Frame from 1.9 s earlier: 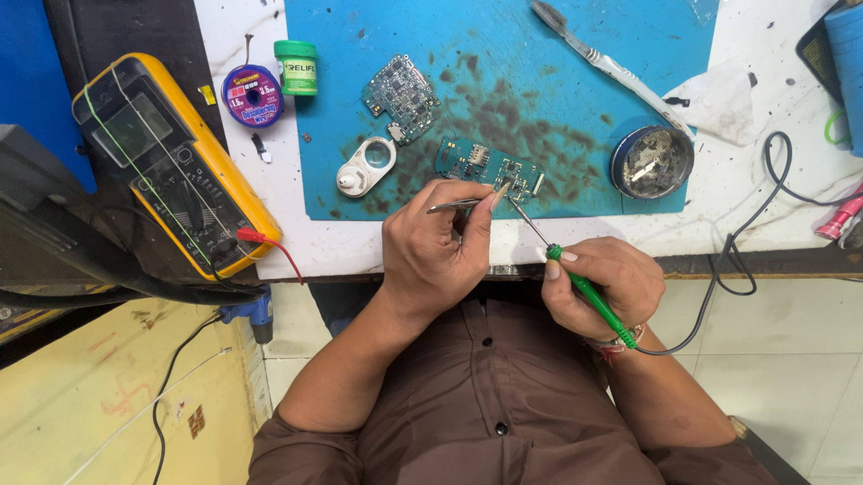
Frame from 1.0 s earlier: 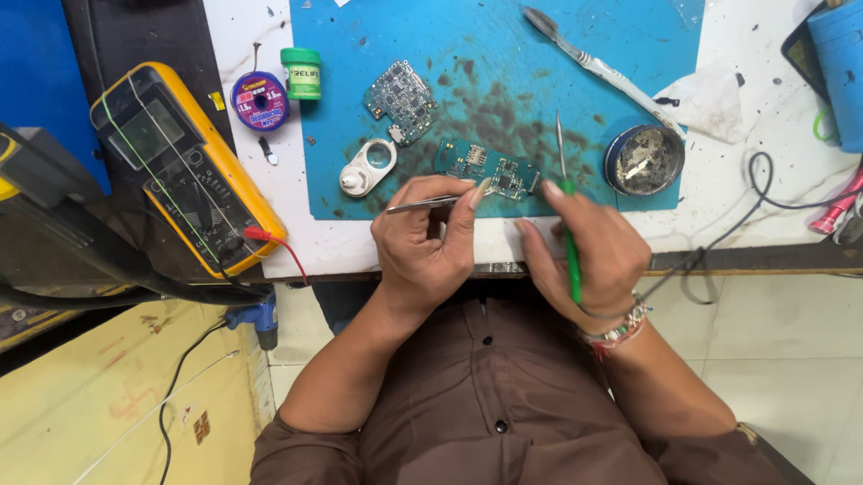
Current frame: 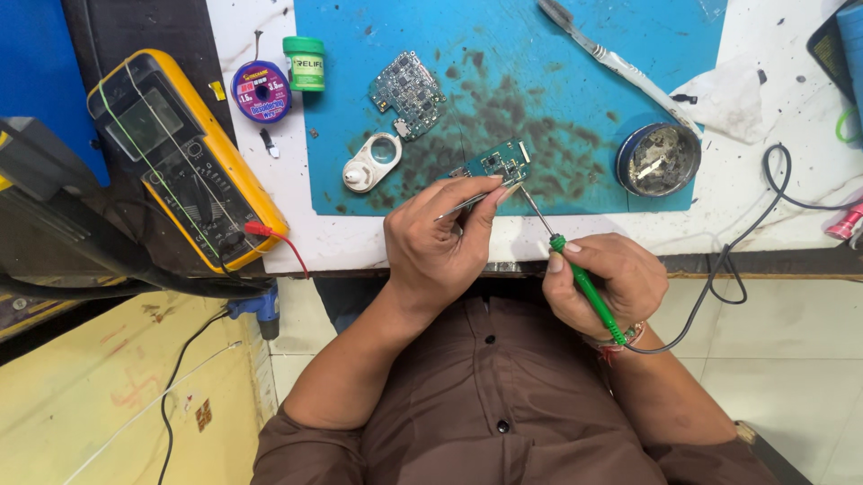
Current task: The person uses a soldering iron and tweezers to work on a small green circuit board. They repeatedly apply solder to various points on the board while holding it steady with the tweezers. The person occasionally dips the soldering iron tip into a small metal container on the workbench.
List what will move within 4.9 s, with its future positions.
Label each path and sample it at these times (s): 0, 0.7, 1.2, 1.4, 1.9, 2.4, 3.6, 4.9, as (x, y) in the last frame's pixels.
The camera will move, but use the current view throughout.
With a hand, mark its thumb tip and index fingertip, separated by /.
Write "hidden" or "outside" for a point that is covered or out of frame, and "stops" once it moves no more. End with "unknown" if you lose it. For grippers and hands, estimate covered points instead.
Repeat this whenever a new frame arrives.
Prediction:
green-handled soldering iron: (574, 267) (569, 265) (570, 263) (568, 265) (568, 267) (566, 267) (570, 265) (724, 206)
right hand: (558, 249)/(573, 246) (554, 246)/(566, 241) (554, 245)/(565, 244) (554, 245)/(565, 243) (553, 247)/(564, 244) (551, 247)/(562, 243) (556, 247)/(566, 242) (661, 212)/(724, 190)

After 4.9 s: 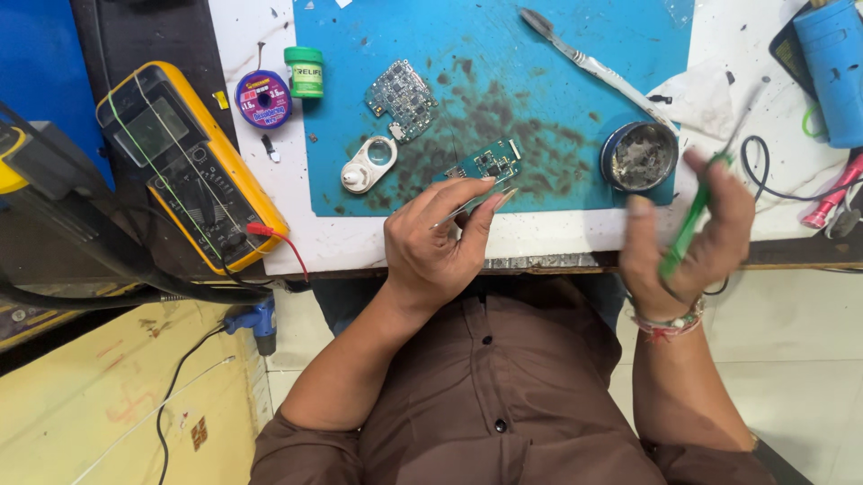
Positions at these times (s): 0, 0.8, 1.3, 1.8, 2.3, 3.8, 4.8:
green-handled soldering iron: (705, 191) (655, 167) (656, 166) (656, 166) (581, 232) (663, 234) (651, 179)
metal tweezers: (468, 206) (577, 222) (593, 206) (474, 211) (449, 202) (554, 190) (540, 195)
round metal tin: (639, 155) (595, 180) (596, 178) (602, 167) (606, 167) (606, 167) (591, 169)
left hand: (495, 199)/(484, 183) (589, 199)/(599, 176) (599, 190)/(610, 169) (504, 199)/(500, 183) (483, 186)/(474, 179) (578, 181)/(575, 171) (561, 187)/(559, 178)
right hand: (646, 201)/(705, 176) (572, 207)/(659, 153) (572, 207)/(661, 151) (566, 196)/(662, 150) (573, 235)/(587, 219) (651, 235)/(658, 207) (577, 208)/(656, 162)

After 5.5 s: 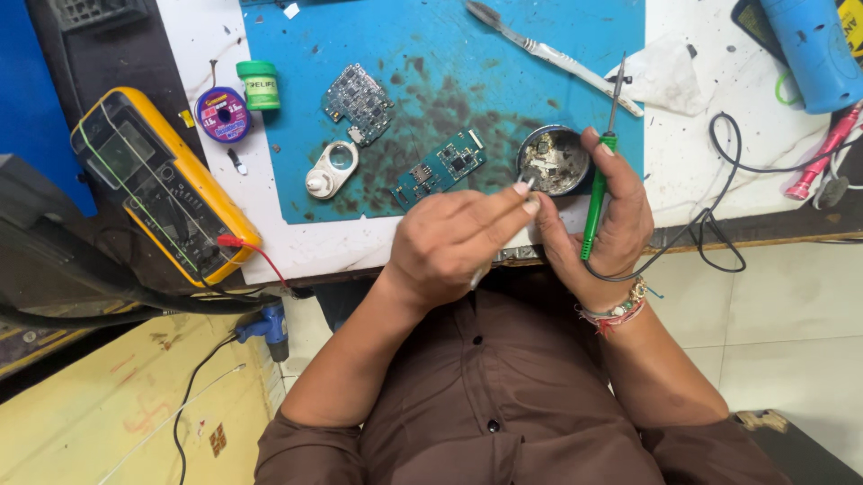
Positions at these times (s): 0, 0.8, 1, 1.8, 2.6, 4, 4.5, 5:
green-handled soldering iron: (603, 164) (617, 176) (582, 231) (530, 241) stops
metal tweezers: (502, 236) (438, 248) (415, 235) (430, 226) stops
left hand: (504, 223)/(529, 200) (464, 226)/(461, 207) (447, 209)/(434, 198) (448, 201)/(443, 186) stops
right hand: (539, 195)/(602, 146) (560, 198)/(619, 158) (570, 233)/(577, 211) (514, 226)/(525, 221) stops

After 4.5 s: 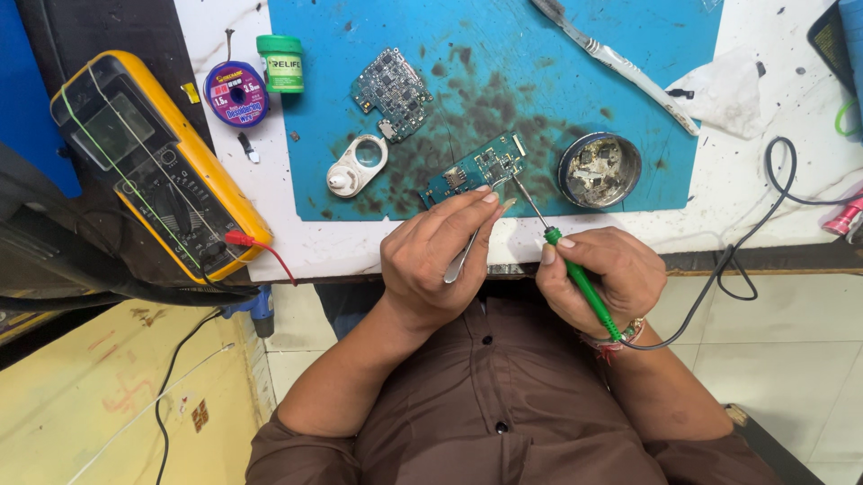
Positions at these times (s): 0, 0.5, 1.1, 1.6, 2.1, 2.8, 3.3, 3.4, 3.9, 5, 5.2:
green-handled soldering iron: (569, 261) (569, 261) (570, 260) (571, 259) (554, 241) (528, 199) (571, 245) (570, 242) (558, 237) stops
metal tweezers: (469, 242) (469, 242) (469, 242) (470, 243) (443, 228) (402, 220) (431, 190) (438, 189) (444, 192) stops
small green circuit board: (475, 171) (475, 171) (475, 171) (475, 171) (475, 171) (499, 181) stops
left hand: (491, 213)/(492, 198) (490, 213)/(491, 196) (491, 213)/(493, 196) (491, 214)/(492, 197) (486, 213)/(471, 199) (439, 209)/(424, 189) (466, 178)/(459, 161) (470, 176)/(464, 160) (474, 176)/(468, 161) stops
right hand: (551, 241)/(566, 242) (552, 242)/(566, 242) (551, 242)/(568, 241) (556, 242)/(572, 240) (529, 243)/(546, 218) (484, 228)/(525, 179) (559, 236)/(569, 217) (553, 232)/(564, 221) (539, 222)/(550, 214) stops

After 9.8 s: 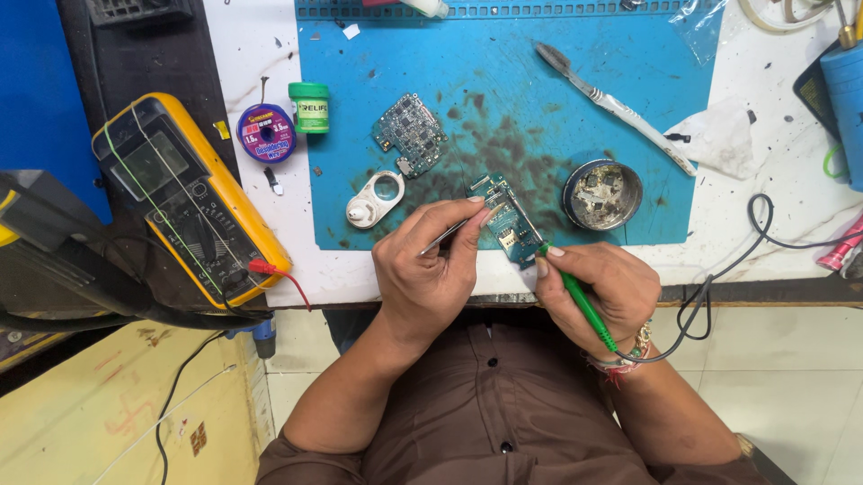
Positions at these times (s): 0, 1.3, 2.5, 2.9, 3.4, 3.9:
green-handled soldering iron: (560, 271) (559, 268) (558, 269) (559, 269) (559, 269) (588, 265)

